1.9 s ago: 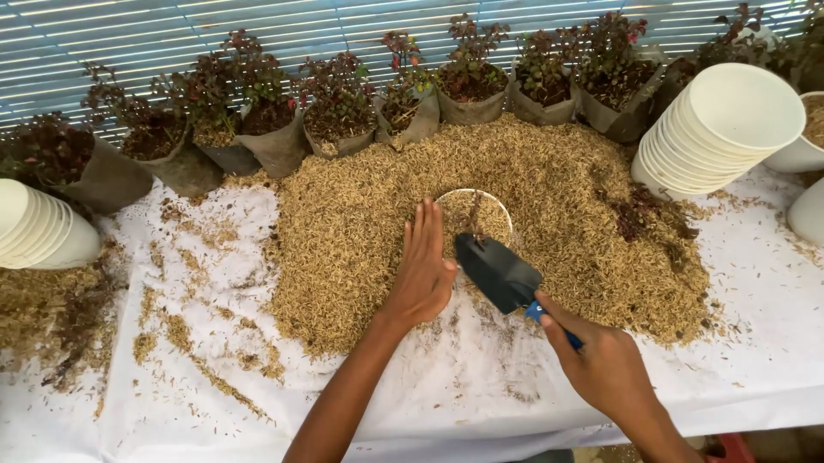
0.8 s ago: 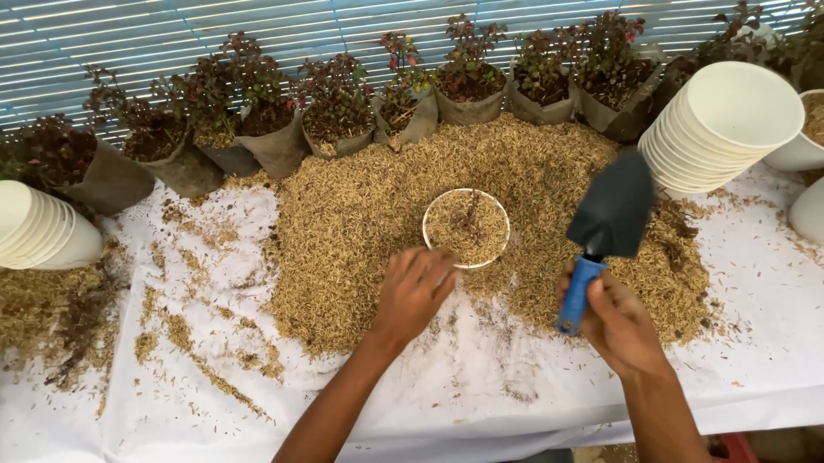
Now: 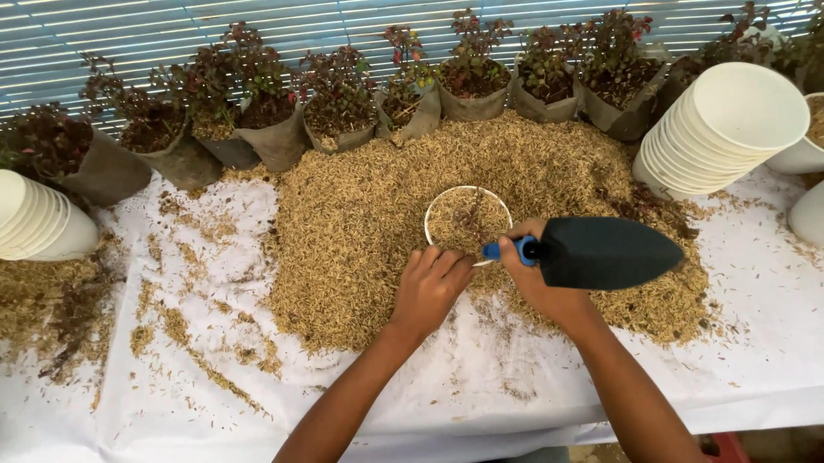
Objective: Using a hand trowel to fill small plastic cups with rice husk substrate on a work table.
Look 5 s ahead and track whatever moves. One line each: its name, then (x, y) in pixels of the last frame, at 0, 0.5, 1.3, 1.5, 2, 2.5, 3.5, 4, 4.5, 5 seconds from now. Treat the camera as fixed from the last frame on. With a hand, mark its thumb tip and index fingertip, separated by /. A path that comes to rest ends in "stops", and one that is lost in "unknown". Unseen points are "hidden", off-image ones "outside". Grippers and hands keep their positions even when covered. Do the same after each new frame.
dark hand trowel with blue handle: (569, 252) (549, 251) (548, 252) (528, 261) (569, 253) (543, 247) (572, 257) (542, 254) (543, 253) (548, 245)
left hand: (475, 266)/(469, 266) (475, 262)/(466, 265) (466, 264)/(460, 270) (461, 259)/(459, 268) (465, 261)/(461, 265) (464, 262)/(458, 264) (458, 256)/(450, 263) (464, 265)/(460, 262) stops
right hand: (496, 243)/(505, 239) (489, 234)/(499, 242) (482, 238)/(494, 244) (472, 241)/(481, 251) (498, 239)/(503, 242) (488, 233)/(496, 239) (500, 240)/(506, 245) (483, 234)/(492, 241) (481, 239)/(489, 246) (483, 234)/(492, 237)

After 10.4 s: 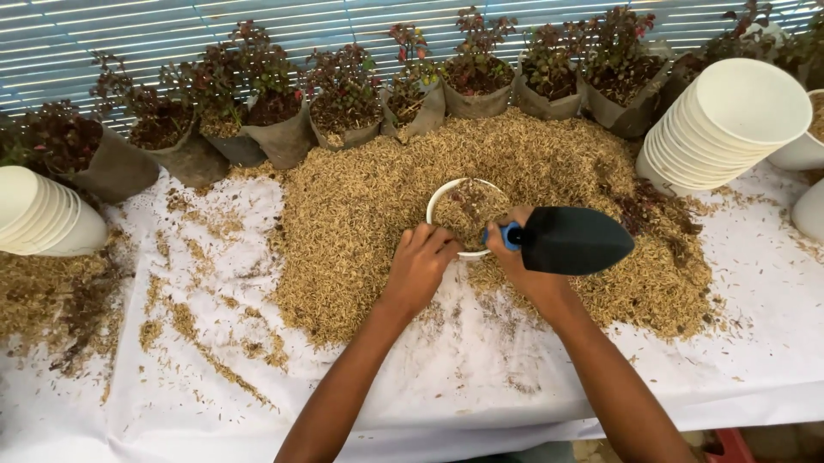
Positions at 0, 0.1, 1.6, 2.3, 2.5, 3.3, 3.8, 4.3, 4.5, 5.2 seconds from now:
dark hand trowel with blue handle: (543, 239) (544, 241) (560, 239) (550, 242) (561, 224) (577, 228) (566, 233) (568, 225) (554, 225) (543, 236)
right hand: (488, 219)/(505, 236) (484, 221)/(500, 232) (496, 223)/(512, 240) (481, 221)/(512, 243) (494, 221)/(507, 227) (511, 216)/(519, 227) (499, 221)/(508, 225) (500, 222)/(510, 226) (494, 220)/(502, 227) (487, 221)/(497, 237)

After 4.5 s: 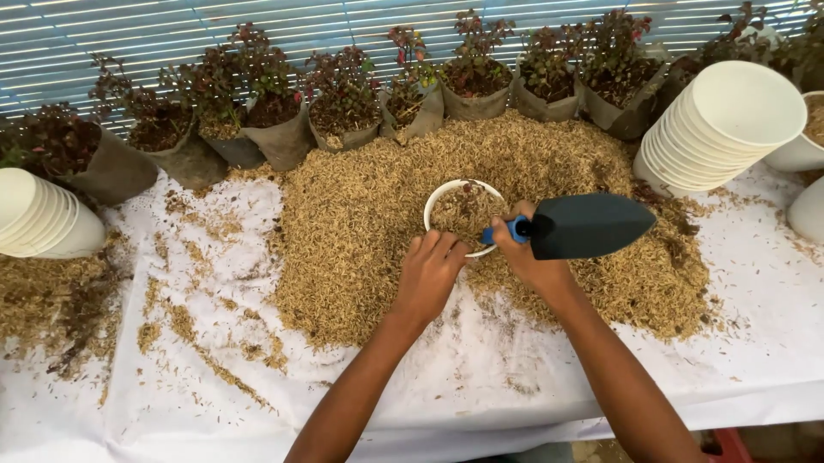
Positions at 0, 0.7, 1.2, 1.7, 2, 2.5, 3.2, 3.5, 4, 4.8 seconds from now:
dark hand trowel with blue handle: (555, 228) (544, 238) (563, 231) (541, 246) (566, 226) (545, 248) (572, 245) (572, 238) (587, 229) (587, 228)
right hand: (494, 222)/(503, 230) (488, 224)/(498, 240) (502, 218)/(510, 226) (480, 226)/(494, 237) (499, 222)/(510, 223) (504, 229)/(507, 221) (500, 228)/(513, 234) (503, 227)/(513, 231) (518, 215)/(526, 220) (520, 211)/(526, 220)

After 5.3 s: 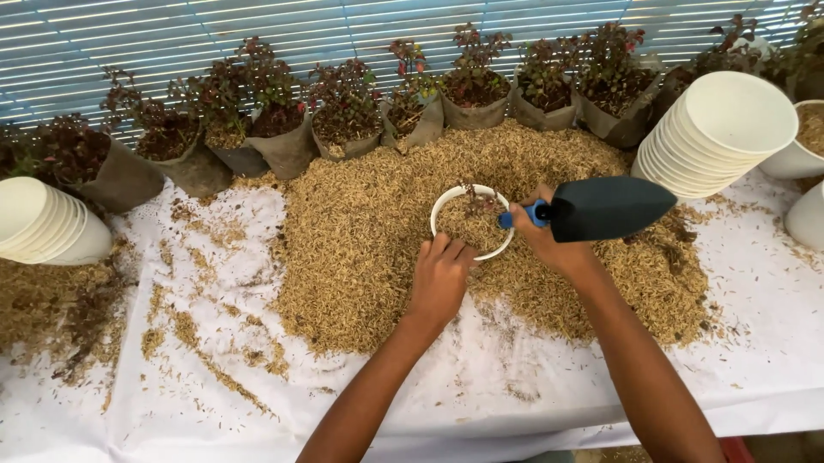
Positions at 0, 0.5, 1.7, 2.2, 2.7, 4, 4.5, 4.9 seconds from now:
dark hand trowel with blue handle: (574, 212) (587, 181) (565, 235) (552, 241) (626, 242) (533, 278) (543, 240) (525, 223)
left hand: (478, 262)/(472, 261) (479, 262)/(472, 262) (477, 262)/(472, 262) (475, 258)/(470, 260) (461, 261)/(456, 257) (466, 259)/(451, 246) (460, 260)/(450, 253) (462, 262)/(450, 253)
right hand: (509, 205)/(521, 216) (521, 177)/(528, 201) (503, 223)/(514, 235) (490, 230)/(501, 239) (549, 233)/(560, 239) (542, 306)/(557, 303) (542, 268)/(558, 263) (533, 258)/(546, 244)

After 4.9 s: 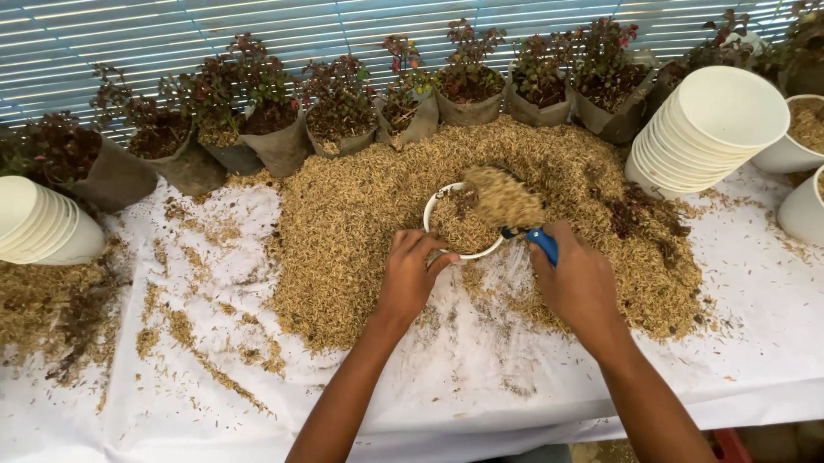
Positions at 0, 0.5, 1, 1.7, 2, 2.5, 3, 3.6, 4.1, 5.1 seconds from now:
dark hand trowel with blue handle: (520, 219) (536, 207) (510, 198) (522, 222) (526, 237) (514, 216) (528, 244) (559, 306) (519, 235) (543, 206)
left hand: (458, 259)/(445, 250) (456, 259)/(444, 249) (458, 259)/(444, 251) (478, 266)/(470, 264) (451, 265)/(446, 251) (451, 265)/(443, 248) (482, 265)/(451, 206) (432, 252)/(435, 233) (454, 264)/(445, 255) (440, 257)/(441, 242)
right hand: (528, 254)/(541, 240) (545, 234)/(557, 228) (532, 212)/(539, 210) (542, 242)/(547, 241) (545, 259)/(553, 256) (537, 232)/(541, 228) (549, 273)/(555, 267) (581, 324)/(587, 335) (519, 255)/(531, 252) (550, 243)/(561, 228)

